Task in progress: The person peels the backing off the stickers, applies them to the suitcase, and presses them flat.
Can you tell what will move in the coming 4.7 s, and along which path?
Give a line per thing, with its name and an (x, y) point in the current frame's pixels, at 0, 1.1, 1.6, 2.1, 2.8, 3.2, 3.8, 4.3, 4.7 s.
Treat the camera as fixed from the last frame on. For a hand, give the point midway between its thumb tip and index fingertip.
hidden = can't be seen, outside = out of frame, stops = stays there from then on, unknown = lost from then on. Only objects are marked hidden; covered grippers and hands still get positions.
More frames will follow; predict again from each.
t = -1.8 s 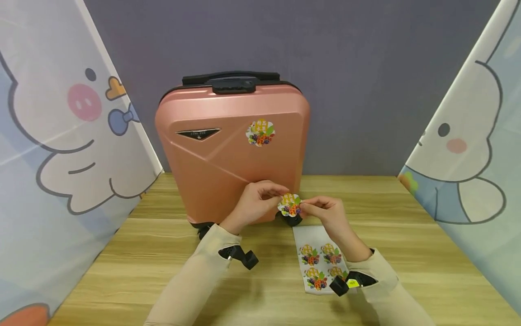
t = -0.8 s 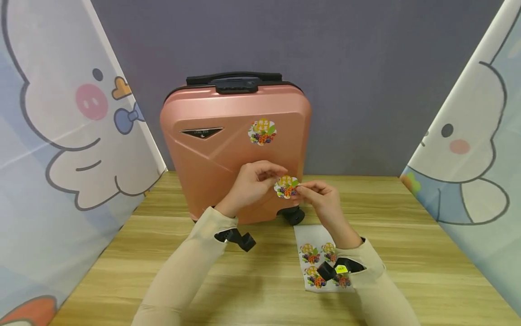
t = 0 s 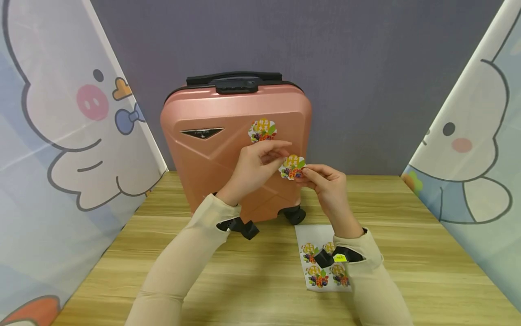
round fruit sticker: (292, 168) (276, 159) (256, 162) (241, 160) (232, 159) stops
left hand: (288, 151) (252, 130) (227, 132) (205, 133) (195, 138) (199, 144) (200, 155) (212, 158) (211, 156)
right hand: (305, 168) (296, 169) (273, 173) (256, 172) (248, 172) (245, 175) stops

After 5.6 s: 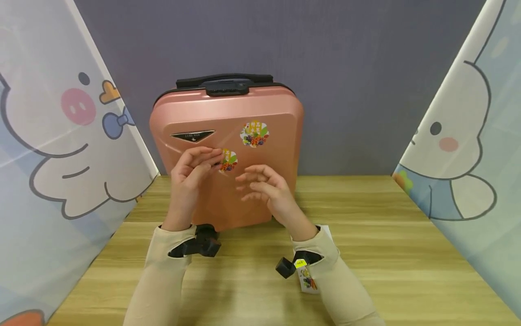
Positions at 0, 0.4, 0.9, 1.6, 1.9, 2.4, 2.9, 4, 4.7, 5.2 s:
round fruit sticker: (306, 253) (306, 253) (306, 253) (306, 253) (306, 253) (306, 253) (306, 253) (306, 253) (309, 249) (300, 239)
white sticker backing sheet: (316, 259) (316, 259) (316, 259) (316, 259) (316, 259) (316, 259) (316, 259) (316, 259) (321, 255) (310, 250)
left hand: (207, 156) (215, 163) (213, 163) (220, 170) (222, 174) (249, 193) (275, 214) (299, 245) (296, 235) (298, 232)
right hand: (245, 179) (247, 164) (248, 171) (267, 175) (280, 181) (300, 197) (310, 219) (307, 241) (314, 237) (313, 231)

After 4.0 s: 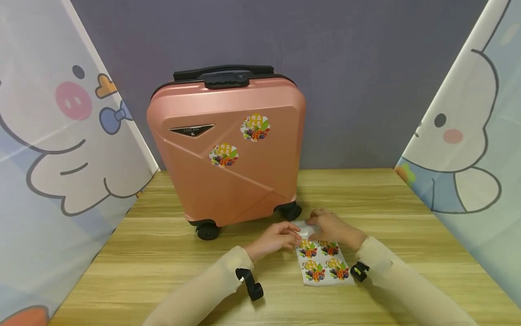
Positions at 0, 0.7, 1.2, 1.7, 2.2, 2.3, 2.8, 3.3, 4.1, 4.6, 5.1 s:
round fruit sticker: (307, 248) (311, 244) (301, 234) (296, 230) (292, 230) (292, 229) (291, 228) (289, 226) (292, 232) stops
white sticker backing sheet: (320, 253) (323, 250) (312, 246) (306, 246) (303, 245) (302, 244) (302, 242) (301, 241) (302, 243) (306, 242) (308, 241)
left hand: (300, 240) (298, 230) (299, 227) (301, 226) (303, 229) (301, 229) (300, 229) (296, 231) (293, 230) (290, 230) (286, 232)
right hand: (309, 235) (315, 232) (314, 226) (312, 224) (310, 223) (310, 222) (309, 224) (308, 226) (309, 222) (311, 222) (314, 221)

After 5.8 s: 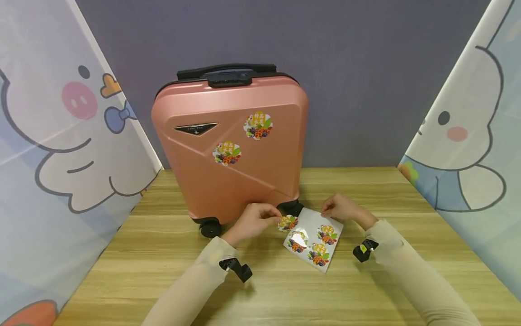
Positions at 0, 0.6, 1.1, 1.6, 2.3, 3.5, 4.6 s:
round fruit sticker: (287, 223) (283, 218) (283, 218) (283, 216) (281, 213) (280, 190) (270, 167)
left hand: (282, 223) (276, 218) (276, 215) (277, 213) (275, 207) (271, 181) (259, 158)
right hand: (325, 219) (325, 210) (312, 208) (293, 221) (292, 220) (289, 194) (283, 171)

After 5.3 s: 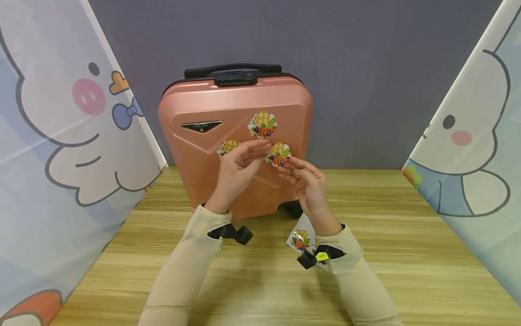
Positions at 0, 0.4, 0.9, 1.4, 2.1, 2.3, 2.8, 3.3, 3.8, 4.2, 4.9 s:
left hand: (265, 149) (269, 147) (268, 146) (266, 146) (263, 144) (263, 144) (262, 146) (258, 143) (253, 148) (255, 154) (269, 172)
right hand: (292, 163) (296, 159) (294, 156) (292, 158) (294, 158) (293, 160) (304, 153) (293, 138) (286, 155) (292, 153) (292, 175)

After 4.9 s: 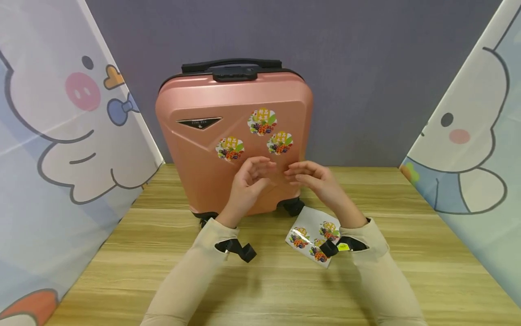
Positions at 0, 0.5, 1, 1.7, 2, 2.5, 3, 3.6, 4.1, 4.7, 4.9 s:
white sticker backing sheet: (314, 235) (314, 235) (314, 235) (315, 235) (313, 236) (314, 231) (314, 225) (311, 222) stops
left hand: (269, 170) (296, 196) (309, 210) (322, 233) (326, 242) (324, 226) (328, 220) (324, 219) (321, 220) stops
right hand: (292, 173) (313, 187) (327, 203) (339, 226) (343, 232) (343, 225) (338, 218) (331, 217) stops

